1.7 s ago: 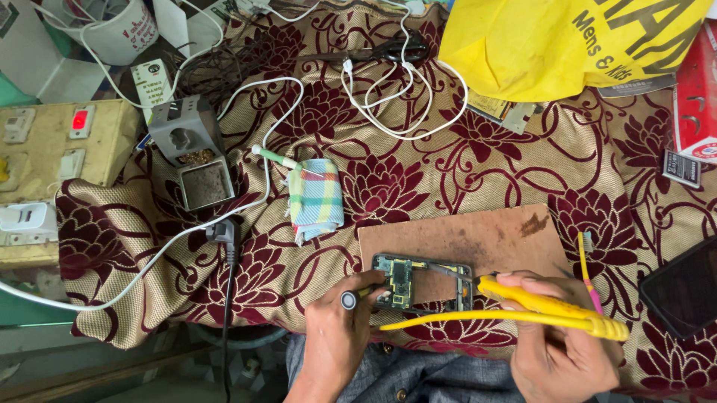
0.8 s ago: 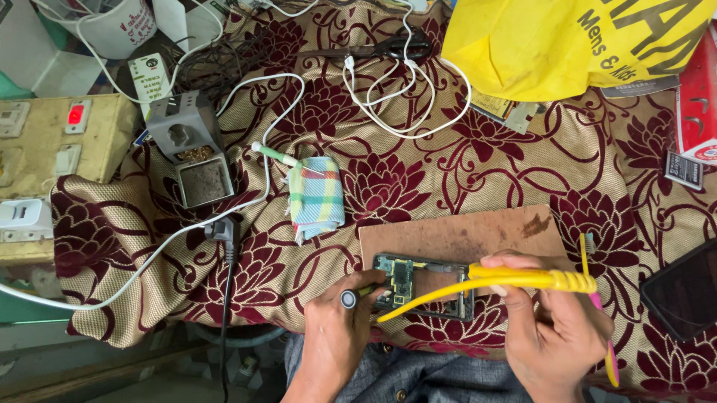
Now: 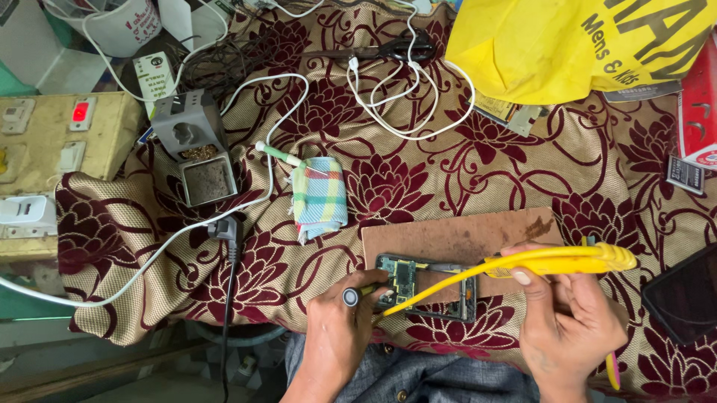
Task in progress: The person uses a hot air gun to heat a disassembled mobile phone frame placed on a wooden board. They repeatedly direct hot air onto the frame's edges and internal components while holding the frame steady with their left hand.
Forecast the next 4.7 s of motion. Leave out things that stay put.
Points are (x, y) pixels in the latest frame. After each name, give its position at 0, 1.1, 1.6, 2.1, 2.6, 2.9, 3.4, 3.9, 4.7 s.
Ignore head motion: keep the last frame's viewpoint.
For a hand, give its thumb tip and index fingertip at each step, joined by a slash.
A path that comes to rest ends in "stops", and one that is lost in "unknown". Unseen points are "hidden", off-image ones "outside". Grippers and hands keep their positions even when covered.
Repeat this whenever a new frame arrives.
yellow soldering iron: (540, 265) (494, 232) (476, 252) (511, 276) (532, 294) (531, 295) (535, 296) (580, 295) (602, 292)
small screwdriver with round cap: (358, 294) (357, 297) (359, 300) (354, 317) (348, 315) (349, 310) (352, 303) stops
left hand: (380, 288)/(380, 273) (380, 290)/(379, 275) (373, 293)/(379, 276) (374, 306)/(376, 289) (371, 302)/(369, 287) (370, 298)/(369, 282) (371, 291)/(372, 276) stops
right hand: (524, 265)/(536, 245) (492, 239)/(490, 221) (471, 255)/(475, 238) (504, 274)/(497, 256) (518, 290)/(517, 273) (515, 293)/(516, 273) (520, 292)/(518, 276) (573, 290)/(578, 273) (592, 285)/(601, 269)

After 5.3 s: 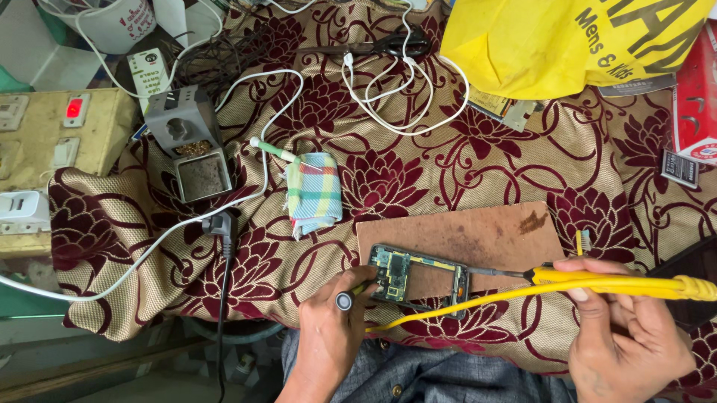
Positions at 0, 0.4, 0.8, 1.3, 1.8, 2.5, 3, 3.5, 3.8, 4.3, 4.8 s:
yellow soldering iron: (592, 281) (585, 275) (594, 278) (586, 277) (561, 260) (603, 279) (590, 287) (579, 285) (572, 283) (561, 282) (548, 289)
left hand: (368, 287)/(368, 270) (367, 286)/(368, 270) (367, 287)/(368, 270) (371, 285)/(368, 269) (363, 288)/(367, 270) (368, 289)/(367, 273) (371, 289)/(367, 273) (367, 290)/(367, 274) (364, 291)/(367, 271) (363, 291)/(368, 271) (355, 294)/(367, 272)
right hand: (578, 276)/(589, 257) (576, 272)/(583, 253) (580, 275)/(591, 254) (575, 272)/(585, 251) (549, 264)/(561, 245) (588, 274)/(604, 258) (579, 280)/(592, 267) (569, 280)/(582, 265) (562, 276)/(572, 266) (554, 278)/(564, 267) (542, 283)/(552, 267)

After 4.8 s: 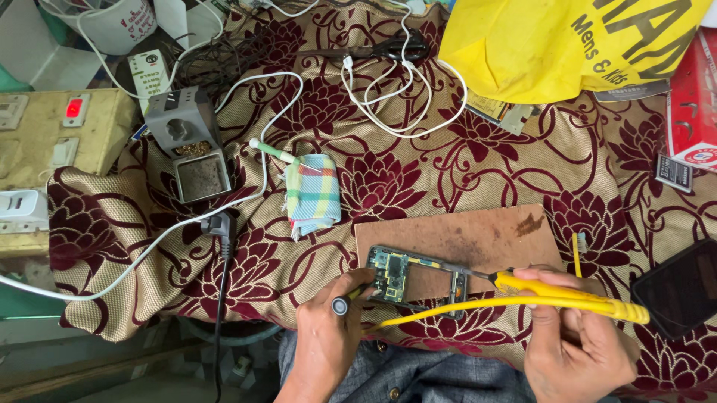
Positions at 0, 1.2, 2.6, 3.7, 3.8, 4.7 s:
yellow soldering iron: (543, 290) (550, 330) (602, 323) (589, 287) (584, 277) (527, 285)
small screwdriver with round cap: (347, 300) (358, 313) (390, 270) (396, 262) (396, 263) (390, 263)
left hand: (353, 295)/(365, 273) (383, 297)/(387, 279) (399, 268)/(405, 257) (394, 268)/(408, 253) (394, 268)/(407, 254) (399, 263)/(403, 255)
right hand: (537, 284)/(547, 268) (545, 325)/(557, 316) (602, 330)/(608, 304) (577, 284)/(586, 264) (571, 273)/(586, 250) (508, 280)/(521, 263)

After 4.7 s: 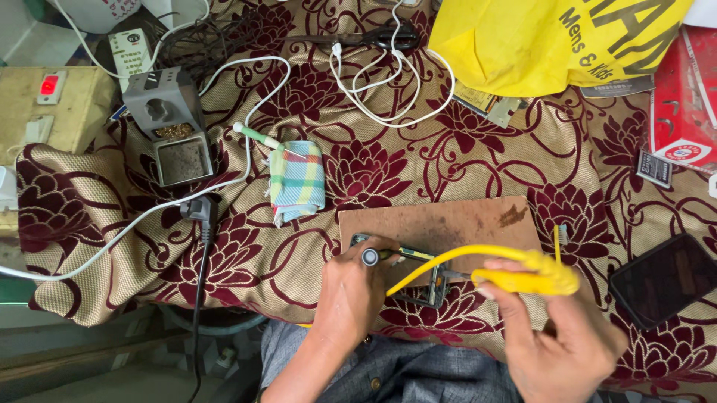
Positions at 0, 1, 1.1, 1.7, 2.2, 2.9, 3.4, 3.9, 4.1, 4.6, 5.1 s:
yellow soldering iron: (513, 281) (502, 275) (526, 255) (566, 279) (556, 274) (530, 276) (526, 280) (570, 309) (560, 300) (554, 294) (546, 286)
left hand: (386, 256)/(390, 248) (391, 257)/(390, 250) (390, 260)/(391, 251) (385, 261)/(392, 249) (387, 261)/(392, 249) (393, 260)/(391, 251) (391, 260)/(391, 251) (375, 268)/(391, 249) (379, 267)/(390, 249) (384, 262)/(390, 251) (391, 259)/(391, 251)
right hand: (495, 275)/(508, 259) (489, 273)/(505, 257) (512, 255)/(521, 237) (552, 271)/(574, 251) (544, 266)/(564, 248) (515, 272)/(529, 257) (511, 274)/(523, 264) (562, 306)/(585, 286) (551, 298)/(568, 277) (542, 289)/(556, 269) (535, 279)/(548, 261)

